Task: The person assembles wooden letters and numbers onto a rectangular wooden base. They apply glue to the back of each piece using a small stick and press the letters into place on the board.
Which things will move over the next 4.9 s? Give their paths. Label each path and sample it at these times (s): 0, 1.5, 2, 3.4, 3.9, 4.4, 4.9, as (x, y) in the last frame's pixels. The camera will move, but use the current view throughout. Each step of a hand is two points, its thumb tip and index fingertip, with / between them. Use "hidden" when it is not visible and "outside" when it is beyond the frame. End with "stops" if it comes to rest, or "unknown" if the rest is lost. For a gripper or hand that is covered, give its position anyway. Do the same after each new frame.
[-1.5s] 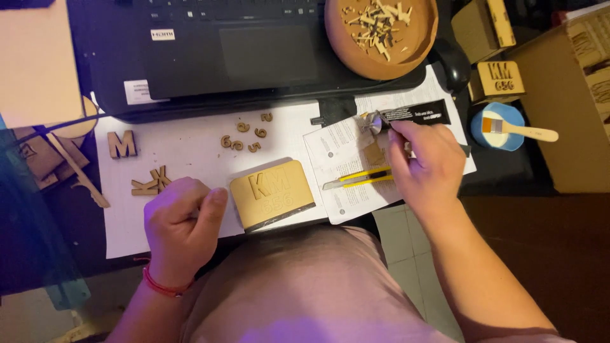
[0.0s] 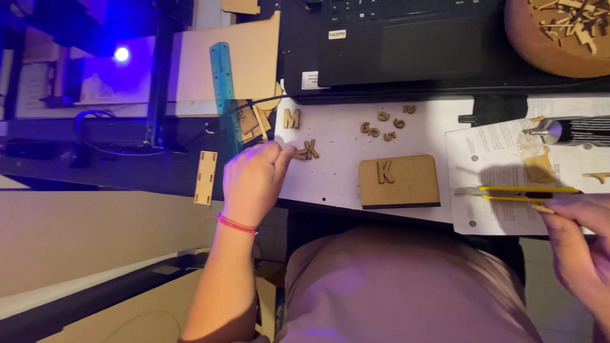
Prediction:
thin wooden glue stick: (545, 210) (492, 194) (522, 196) (499, 223) (510, 219) (503, 242) (515, 224)
wooden letter M: (292, 118) (442, 190) hidden hidden hidden (471, 244) (467, 242)
left hand: (292, 151)/(274, 167) (439, 222)/(474, 140) (456, 207)/(543, 171) (458, 198)/(555, 185) (473, 236)/(537, 188) (472, 237)/(519, 215) (473, 238)/(517, 217)
right hand: (556, 216)/(553, 203) (535, 213)/(518, 190) (553, 214)/(534, 199) (529, 243)/(506, 224) (550, 241)/(523, 224) (549, 260)/(518, 249) (561, 241)/(539, 227)

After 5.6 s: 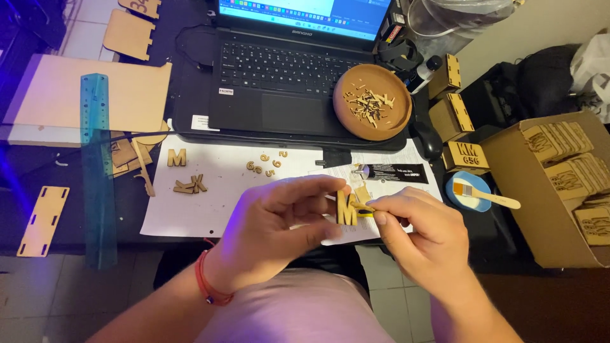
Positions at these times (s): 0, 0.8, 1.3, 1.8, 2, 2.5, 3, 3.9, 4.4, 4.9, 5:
thin wooden glue stick: (364, 207) (367, 215) (363, 212) (355, 210) (352, 216) (352, 206) (357, 206) (356, 229) (356, 230) (360, 223) (362, 230)
left hand: (338, 236)/(341, 184) (336, 235)/(346, 193) (334, 232)/(340, 193) (338, 232)/(341, 192) (337, 228)/(337, 190) (340, 229)/(340, 191) (342, 227)/(343, 197) (342, 232)/(338, 197) (345, 236)/(335, 204) (341, 236)/(330, 200) (340, 235)/(328, 200)
right hand: (378, 212)/(369, 209) (384, 217)/(375, 218) (379, 218)/(371, 213) (374, 220)/(368, 213) (364, 228)/(362, 218) (366, 221)/(368, 216) (376, 213)/(375, 207) (376, 238)/(377, 232) (375, 238)/(378, 231) (377, 232)/(379, 229) (375, 240)/(377, 237)

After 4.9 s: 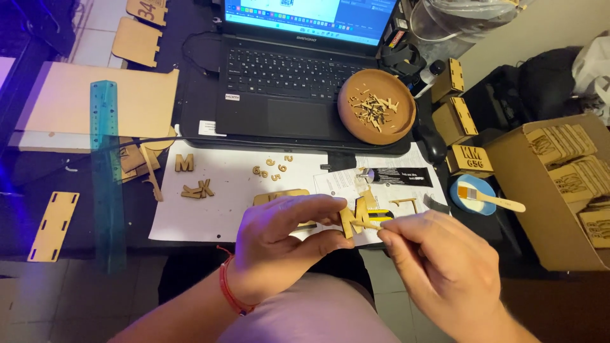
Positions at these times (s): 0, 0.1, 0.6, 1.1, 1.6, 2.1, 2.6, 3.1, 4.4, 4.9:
thin wooden glue stick: (369, 226) (371, 233) (377, 223) (375, 216) (379, 212) (380, 238) (382, 213) (393, 197) (335, 213) (312, 213)
wooden letter M: (355, 221) (353, 220) (365, 236) (365, 238) (362, 233) (355, 223) (359, 228) (355, 227) hidden (294, 187)
left hand: (350, 239)/(340, 203) (349, 238)/(337, 203) (355, 251)/(359, 213) (353, 251)/(361, 214) (348, 245)/(359, 210) (343, 241)/(346, 199) (348, 247)/(351, 206) (344, 244)/(348, 204) (296, 201)/(293, 204) (273, 189)/(289, 175)
right hand: (386, 235)/(388, 231) (384, 243)/(386, 240) (396, 229)/(392, 212) (394, 219)/(392, 206) (398, 218)/(398, 205) (396, 239)/(397, 226) (394, 217)/(402, 211) (406, 199)/(413, 203) (345, 220)/(347, 216) (320, 204)/(303, 202)

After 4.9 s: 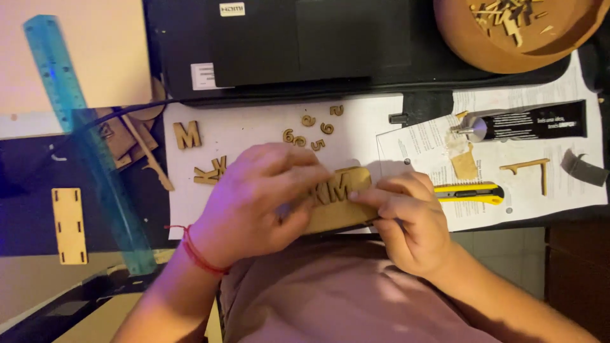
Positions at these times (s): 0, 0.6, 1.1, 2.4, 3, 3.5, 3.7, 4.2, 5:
thin wooden glue stick: (369, 224) (367, 223) (373, 233) hidden (372, 233) (365, 224) (366, 228) (368, 236) (528, 166)
left hand: (306, 199)/(331, 176) (316, 190)/(328, 178) (316, 195)/(329, 177) (321, 196)/(331, 185) (324, 194)/(326, 190) (323, 189)/(327, 189) (321, 193)/(326, 190) (323, 202)/(327, 192) (263, 155)/(255, 180)
right hand: (383, 219)/(356, 198) (376, 211)/(370, 215) (382, 216)/(391, 229) (381, 215)/(396, 230) (381, 211)/(391, 233) (373, 210)/(382, 234) (387, 212)/(400, 228) (382, 220)/(388, 238) (539, 180)/(544, 182)

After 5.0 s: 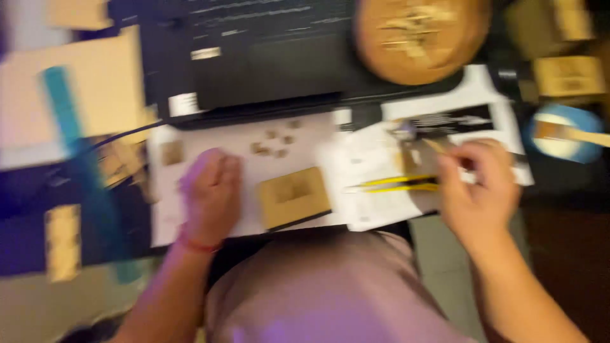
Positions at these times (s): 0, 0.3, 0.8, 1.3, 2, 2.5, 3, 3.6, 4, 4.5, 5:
thin wooden glue stick: (437, 148) (419, 151) (405, 144) (401, 146) (473, 146) (470, 209) (409, 217) (414, 218) (418, 220) (422, 224) (421, 232)
small wooden number 6: (256, 148) (256, 148) (260, 151) hidden hidden (366, 187) (381, 201) (388, 205) (392, 208) (397, 206) (399, 211)
left hand: (232, 156)/(227, 178) (259, 161)/(258, 140) (256, 156)/(262, 144) (250, 157)/(254, 147) (283, 179)/(276, 159) (360, 213)/(362, 184) (374, 224)/(376, 199) (378, 229)/(384, 196) (380, 233)/(387, 202) (386, 227)/(392, 201) (388, 232)/(393, 205)
right hand: (447, 157)/(451, 159) (431, 160)/(435, 158) (412, 151)/(414, 150) (417, 153)/(416, 153) (478, 160)/(470, 162) (506, 221)/(499, 214) (432, 227)/(437, 222) (442, 226)/(443, 224) (444, 230)/(444, 223) (445, 235)/(447, 228) (445, 245)/(445, 237)

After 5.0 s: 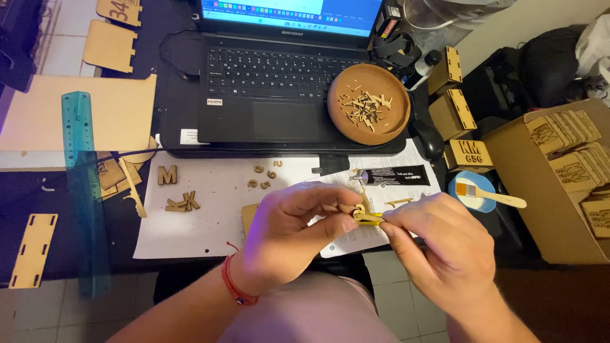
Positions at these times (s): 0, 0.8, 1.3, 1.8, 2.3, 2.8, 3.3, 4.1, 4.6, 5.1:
thin wooden glue stick: (373, 218) (371, 221) (370, 223) (375, 226) (376, 226) (377, 224) (377, 224) (366, 213) (413, 182) hidden
small wooden number 6: (358, 212) (357, 215) (356, 218) (356, 217) (357, 220) (357, 222) (356, 224) (350, 220) (331, 214) (204, 217)
left hand: (351, 220)/(355, 201) (350, 224)/(355, 204) (347, 224)/(353, 206) (349, 224)/(353, 207) (349, 227)/(354, 210) (351, 231)/(358, 213) (349, 231)/(357, 212) (341, 227)/(353, 194) (322, 220)/(328, 200) (203, 223)/(203, 210)
right hand: (387, 224)/(387, 221) (389, 227)/(387, 220) (386, 229)/(387, 222) (391, 231)/(393, 228) (392, 231)/(394, 228) (393, 226)/(394, 223) (394, 226)/(396, 225) (382, 215)/(384, 214) (437, 174)/(429, 183) (493, 207)/(484, 211)

